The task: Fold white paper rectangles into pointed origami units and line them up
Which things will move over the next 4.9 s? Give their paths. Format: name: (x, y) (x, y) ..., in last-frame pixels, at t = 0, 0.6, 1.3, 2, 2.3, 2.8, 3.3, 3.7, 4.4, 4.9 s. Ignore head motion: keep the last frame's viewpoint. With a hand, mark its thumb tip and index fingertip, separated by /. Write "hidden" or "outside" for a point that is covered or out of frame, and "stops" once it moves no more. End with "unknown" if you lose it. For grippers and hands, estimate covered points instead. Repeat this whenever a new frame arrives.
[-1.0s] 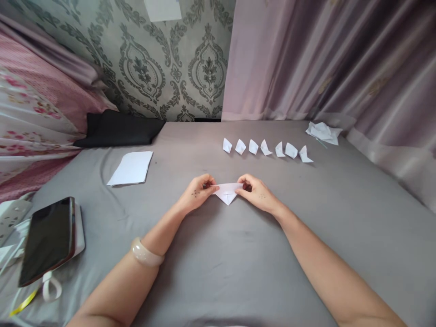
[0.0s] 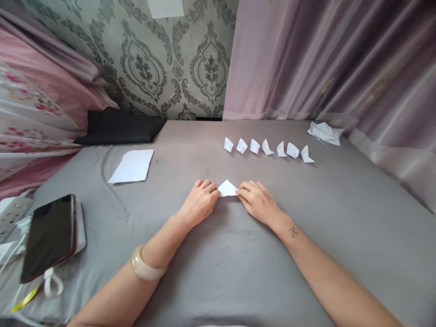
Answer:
folded white paper: (228, 189) (227, 189) (226, 189) (226, 189) (226, 189) (229, 188) (227, 188) (225, 188) (227, 189) (228, 175)
left hand: (219, 195)/(219, 198) (215, 190)/(213, 195) (214, 189)/(210, 196) (213, 191)/(211, 196) (213, 191)/(210, 196) (215, 195)/(229, 193) (216, 202)/(222, 200) (208, 207)/(213, 210) (221, 195)/(216, 193) (223, 181)/(222, 188)
right hand: (239, 194)/(236, 197) (239, 189)/(241, 195) (239, 190)/(244, 197) (239, 190)/(244, 196) (239, 190)/(245, 196) (242, 189)/(245, 192) (226, 206)/(223, 192) (225, 205)/(223, 192) (243, 189)/(240, 196) (268, 172)/(251, 178)

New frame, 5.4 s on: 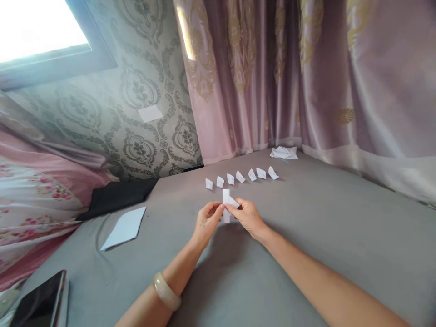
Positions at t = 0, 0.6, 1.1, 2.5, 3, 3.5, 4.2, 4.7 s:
folded white paper: (228, 203) (216, 205) (218, 198) (221, 201) (220, 201) (221, 202) (220, 203) (222, 208)
left hand: (225, 205)/(226, 206) (210, 199)/(210, 202) (214, 203)/(209, 204) (220, 204)/(221, 203) (219, 204)/(222, 200) (221, 204)/(222, 200) (221, 205)/(224, 200) (223, 206)/(226, 201)
right hand: (225, 205)/(225, 208) (222, 205)/(224, 205) (225, 202)/(226, 203) (227, 208)/(225, 204) (226, 212)/(216, 197) (224, 210)/(218, 198) (223, 205)/(218, 199) (223, 202)/(221, 203)

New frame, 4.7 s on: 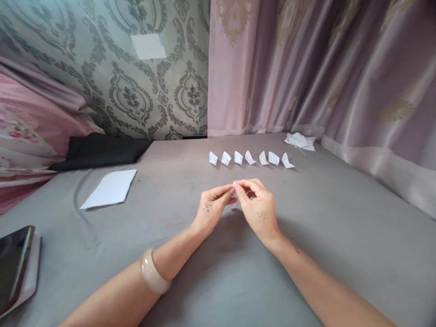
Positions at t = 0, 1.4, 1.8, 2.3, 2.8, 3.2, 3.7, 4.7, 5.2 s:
folded white paper: (235, 192) (232, 205) (235, 202) (232, 207) (230, 207) (229, 209) (234, 207) (236, 213) (246, 205)
left hand: (237, 190)/(240, 184) (232, 184)/(235, 186) (235, 188)/(235, 190) (232, 189)/(231, 193) (231, 189)/(231, 192) (230, 186)/(228, 192) (233, 186)/(232, 192) (237, 191)/(234, 197) (231, 193)/(237, 185)
right hand: (238, 185)/(234, 186) (229, 195)/(230, 191) (230, 193)/(234, 188) (233, 190)/(233, 190) (239, 195)/(227, 188) (236, 201)/(226, 192) (236, 188)/(231, 193) (232, 195)/(233, 200) (241, 192)/(243, 193)

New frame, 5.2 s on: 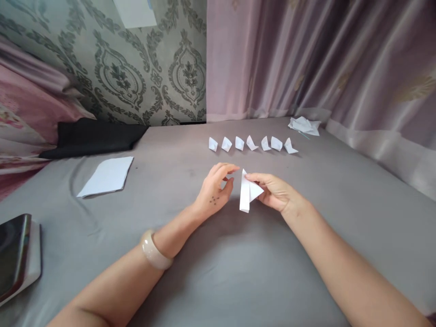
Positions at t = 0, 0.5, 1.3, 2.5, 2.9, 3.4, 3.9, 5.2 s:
folded white paper: (249, 191) (251, 185) (247, 176) (238, 171) stops
left hand: (233, 179)/(240, 170) (236, 180)/(242, 180) (242, 191)/(241, 196) (232, 170)/(236, 169) (238, 173)/(240, 173) (237, 173)/(240, 173) (235, 172)/(237, 173) (240, 174)/(241, 173)
right hand: (244, 177)/(246, 178) (245, 172)/(246, 182) (246, 173)/(246, 174) (247, 178)/(239, 175) (246, 173)/(240, 174) (245, 176)/(241, 176) (250, 179)/(238, 173) (243, 174)/(240, 178)

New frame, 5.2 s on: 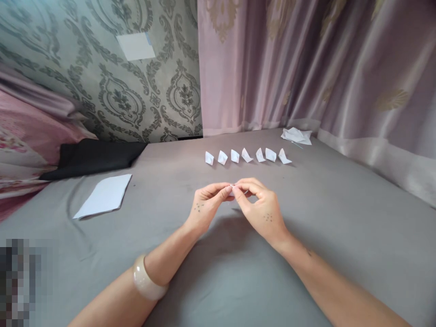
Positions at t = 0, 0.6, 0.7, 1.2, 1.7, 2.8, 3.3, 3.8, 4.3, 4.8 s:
folded white paper: (232, 189) (229, 201) (229, 203) (231, 204) (231, 207) (238, 216) (234, 213) (230, 212) (238, 197) (238, 199)
left hand: (233, 189)/(235, 188) (229, 185)/(230, 188) (229, 186)/(230, 189) (230, 186)/(231, 187) (231, 189)/(229, 190) (231, 190)/(223, 200) (230, 189)/(222, 199) (227, 190)/(216, 198) (231, 188)/(232, 196) (235, 196)/(237, 197)
right hand: (236, 189)/(233, 193) (235, 197)/(226, 188) (236, 197)/(226, 185) (237, 192)/(228, 183) (234, 190)/(229, 192) (226, 196)/(232, 202) (225, 193)/(228, 200) (224, 193)/(229, 202) (238, 183)/(238, 189) (239, 183)/(241, 192)

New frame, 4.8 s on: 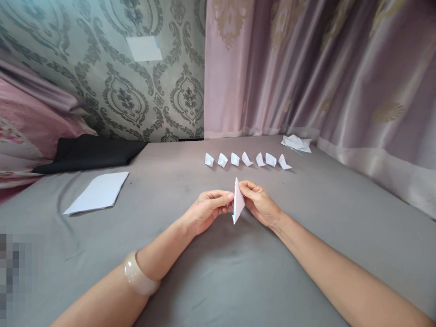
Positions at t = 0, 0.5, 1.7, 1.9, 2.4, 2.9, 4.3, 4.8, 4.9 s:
folded white paper: (238, 201) (238, 202) (227, 188) (230, 189) (220, 196) (222, 196) (233, 207) (228, 199) (228, 199)
left hand: (235, 197)/(236, 199) (236, 197)/(236, 202) (221, 195)/(221, 201) (221, 195)/(222, 200) (220, 197)/(225, 188) (218, 196)/(225, 187) (234, 197)/(237, 202) (229, 192)/(230, 195) (230, 193)/(231, 195)
right hand: (239, 185)/(240, 194) (240, 184)/(242, 194) (231, 196)/(228, 203) (231, 196)/(230, 202) (230, 201)/(231, 209) (232, 201)/(232, 208) (234, 192)/(235, 199) (230, 196)/(227, 197) (231, 197)/(226, 198)

